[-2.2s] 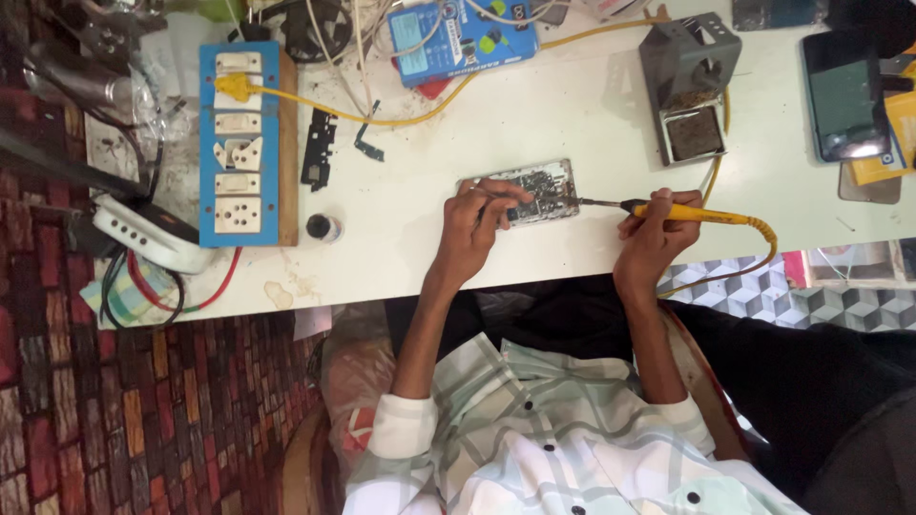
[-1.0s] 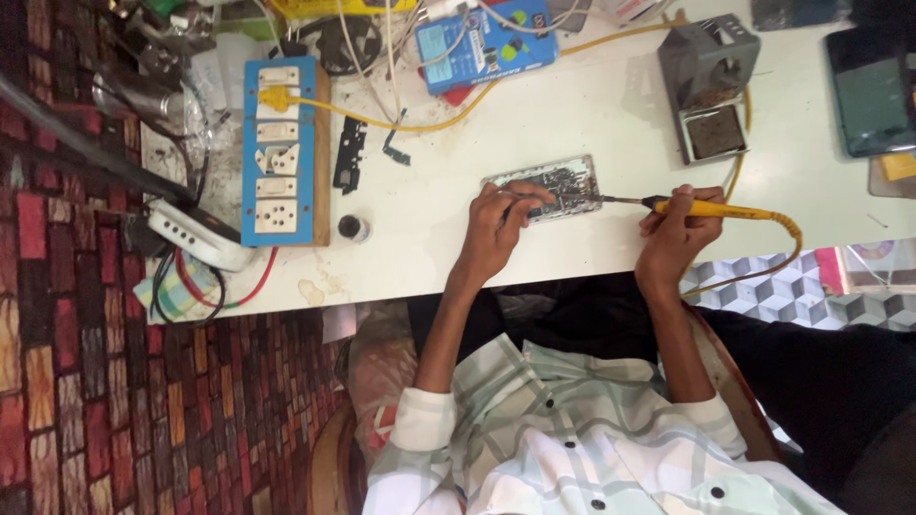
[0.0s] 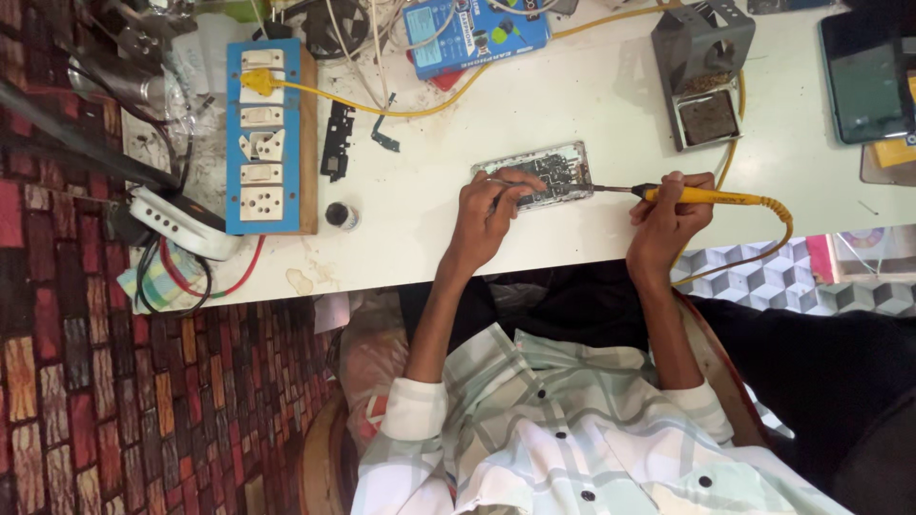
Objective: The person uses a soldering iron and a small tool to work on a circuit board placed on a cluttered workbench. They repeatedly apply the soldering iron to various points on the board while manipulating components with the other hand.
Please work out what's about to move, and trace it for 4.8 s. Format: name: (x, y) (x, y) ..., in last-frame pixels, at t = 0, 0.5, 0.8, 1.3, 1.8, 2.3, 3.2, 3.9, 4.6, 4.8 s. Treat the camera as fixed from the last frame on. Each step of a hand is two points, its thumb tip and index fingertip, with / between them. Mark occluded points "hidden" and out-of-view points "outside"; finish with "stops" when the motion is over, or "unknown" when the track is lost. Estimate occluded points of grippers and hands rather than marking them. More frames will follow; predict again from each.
yellow soldering iron: (688, 195) (690, 196) (689, 196) (692, 201) (692, 192) (692, 191) (701, 179) (703, 182) stops
thin metal tweezers: (508, 183) (505, 183) (496, 172) (496, 162) (505, 171) (509, 180) (504, 177) (512, 176) stops
opened phone with exposed circuit board: (534, 177) (532, 172) (535, 173) (542, 175) (543, 165) (545, 163) (537, 168) (543, 167) stops
left hand: (521, 187)/(527, 198) (513, 185)/(525, 197) (508, 168)/(525, 168) (507, 158)/(523, 154) (517, 169)/(527, 165) (521, 176)/(531, 183) (509, 179)/(521, 185) (522, 176)/(525, 191) (523, 182)/(533, 190) (524, 182)/(534, 188)
right hand: (677, 172)/(673, 187) (679, 173)/(676, 186) (678, 175)/(675, 189) (680, 178)/(676, 192) (680, 170)/(675, 187) (680, 170)/(676, 185) (692, 159)/(681, 173) (692, 157)/(682, 173) (690, 164)/(681, 177) (690, 164)/(680, 177)

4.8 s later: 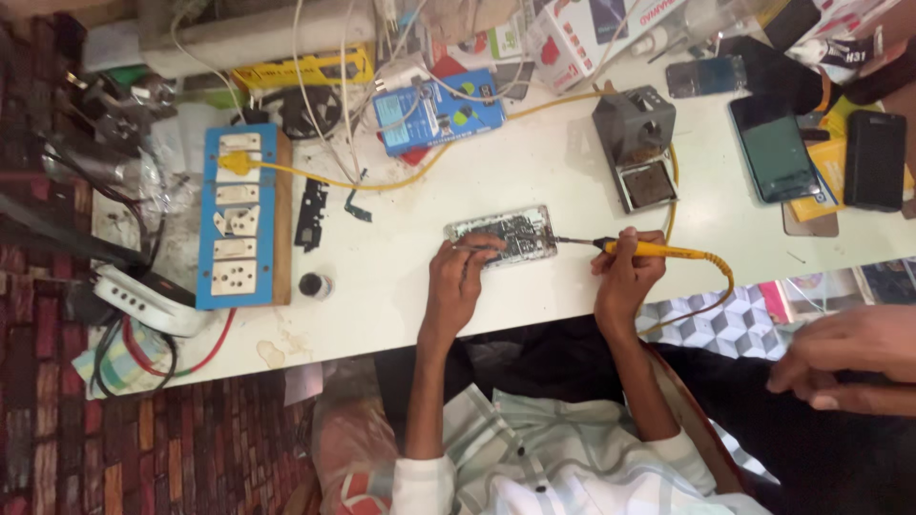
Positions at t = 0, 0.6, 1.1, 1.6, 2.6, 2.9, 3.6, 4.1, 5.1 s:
thin metal tweezers: (474, 248) (471, 249) (473, 247) (473, 243) (468, 243) (468, 243) (467, 243) (468, 241) (454, 223)
left hand: (482, 250)/(492, 255) (484, 241)/(496, 244) (483, 245)/(495, 249) (483, 243)/(494, 247) (479, 240)/(490, 244) (479, 240)/(490, 244) (479, 240)/(490, 244) (475, 237)/(486, 240) (466, 216)/(480, 219)

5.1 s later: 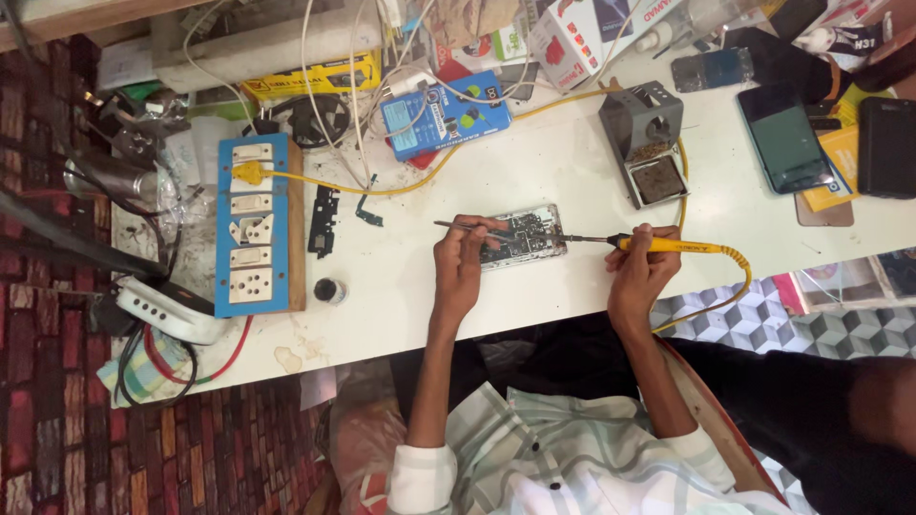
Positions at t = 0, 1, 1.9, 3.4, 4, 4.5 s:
yellow soldering iron: (658, 245) (665, 231) (661, 234) (665, 231) (662, 232) (649, 227)
right hand: (646, 224)/(639, 237) (653, 211)/(642, 230) (647, 214)/(639, 229) (649, 210)/(642, 226) (646, 211)/(639, 225) (634, 205)/(629, 223)

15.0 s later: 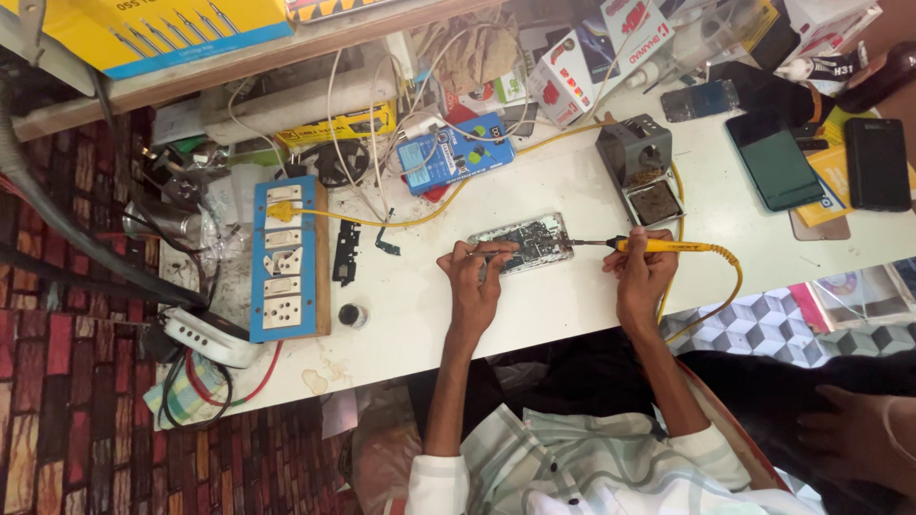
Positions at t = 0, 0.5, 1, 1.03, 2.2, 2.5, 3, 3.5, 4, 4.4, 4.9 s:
thin metal tweezers: (487, 253) (491, 254) (450, 257) (451, 257) (483, 247) stops
left hand: (505, 253)/(512, 258) (507, 254)/(515, 259) (443, 241)/(459, 245) (449, 242)/(464, 248) (473, 234)/(484, 230) (485, 233)/(498, 234) (495, 241)/(506, 244) (498, 241)/(505, 240) stops

